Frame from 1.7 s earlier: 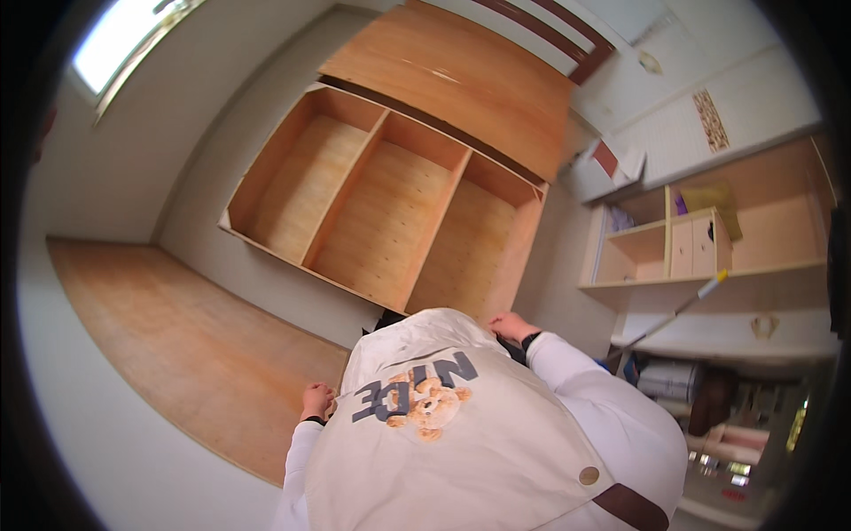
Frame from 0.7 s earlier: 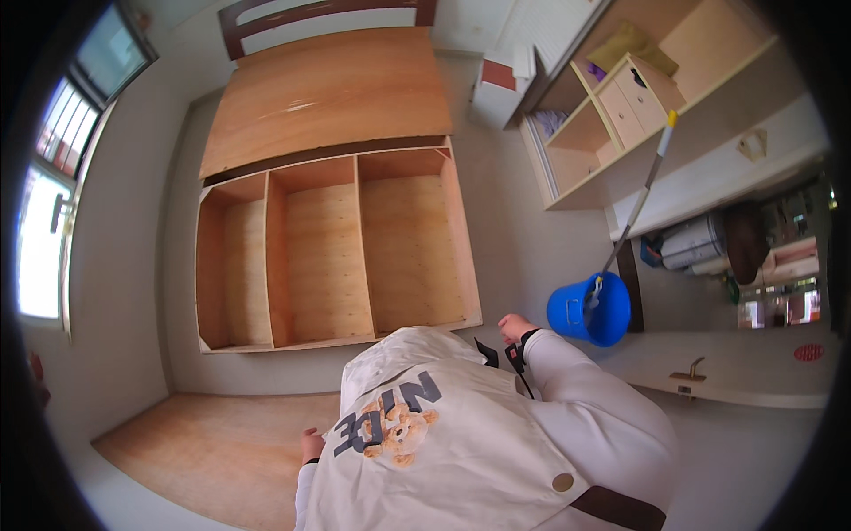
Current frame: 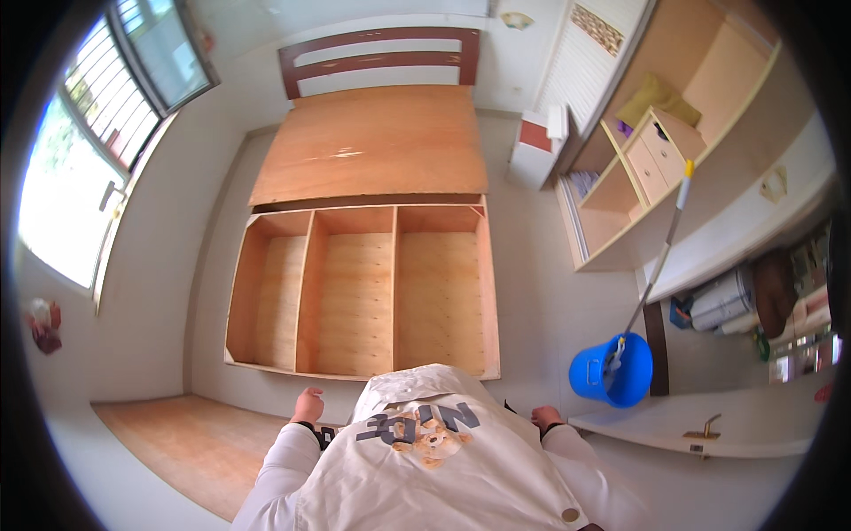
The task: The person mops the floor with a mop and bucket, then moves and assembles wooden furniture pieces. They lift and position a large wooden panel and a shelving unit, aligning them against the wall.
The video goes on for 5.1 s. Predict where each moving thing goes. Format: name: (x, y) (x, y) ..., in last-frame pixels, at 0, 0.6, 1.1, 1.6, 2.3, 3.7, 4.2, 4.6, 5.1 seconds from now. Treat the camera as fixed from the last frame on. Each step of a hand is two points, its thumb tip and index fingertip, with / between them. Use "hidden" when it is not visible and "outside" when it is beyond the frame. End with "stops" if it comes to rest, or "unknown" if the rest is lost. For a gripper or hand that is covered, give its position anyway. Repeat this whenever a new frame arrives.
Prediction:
large plywood bed panel: (213, 445) (213, 445) (213, 445) (236, 469) (243, 463) (286, 425) (335, 407) (347, 382) (351, 350)
left hand: (316, 400)/(320, 393) (312, 443)/(312, 438) (219, 493)/(209, 492) (266, 524)/(262, 528) (279, 522)/(280, 523) (398, 454)/(413, 443) (457, 433)/(457, 417) (472, 420)/(475, 417) (471, 434)/(463, 421)
right hand: (531, 412)/(529, 414) (526, 407)/(526, 405) (527, 372)/(526, 375) (515, 348)/(513, 346) (421, 350)/(419, 347) (368, 454)/(352, 443) (461, 475)/(441, 468) (488, 431)/(470, 416) (464, 281)/(451, 271)

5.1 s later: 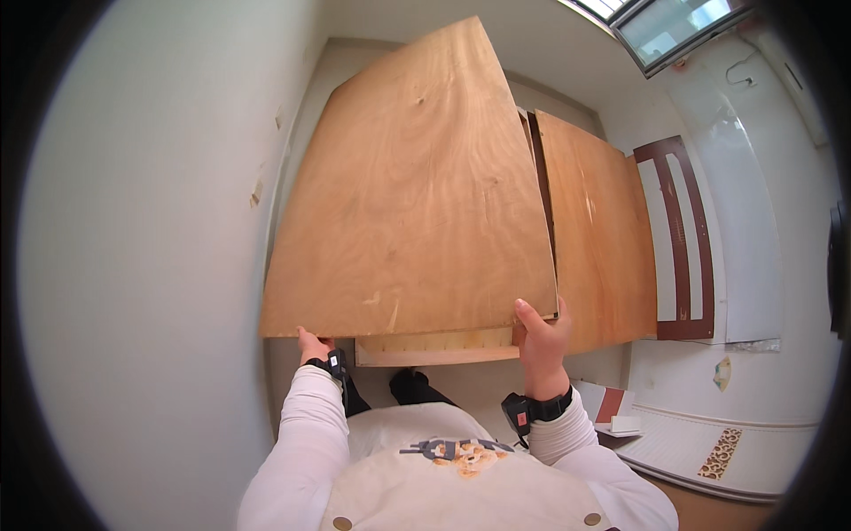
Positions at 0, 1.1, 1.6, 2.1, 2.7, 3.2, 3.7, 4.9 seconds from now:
large plywood bed panel: (406, 192) (426, 209) (434, 202) (430, 207) (432, 216) (427, 219) (421, 228) (373, 192)
left hand: (295, 325)/(312, 318) (321, 317)/(327, 315) (328, 309)/(336, 305) (331, 323)/(342, 320) (334, 327)/(346, 327) (336, 328)/(345, 330) (342, 330)/(350, 334) (266, 308)/(249, 307)
right hand: (523, 302)/(531, 288) (533, 323)/(533, 316) (534, 326)/(535, 318) (529, 325)/(528, 322) (525, 329)/(521, 330) (522, 326)/(517, 328) (523, 326)/(518, 327) (498, 351)/(499, 355)

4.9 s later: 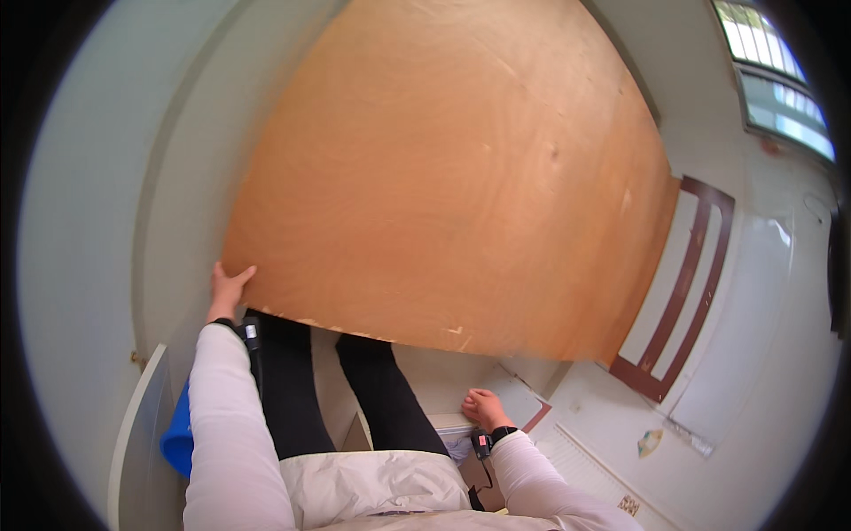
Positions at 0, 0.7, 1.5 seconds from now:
large plywood bed panel: (419, 166) (443, 128) (443, 128)
left hand: (249, 269)/(229, 257) (159, 431)/(154, 417) (118, 298)/(117, 283)
right hand: (470, 391)/(468, 391) (465, 436)/(467, 421) (365, 504)/(361, 499)

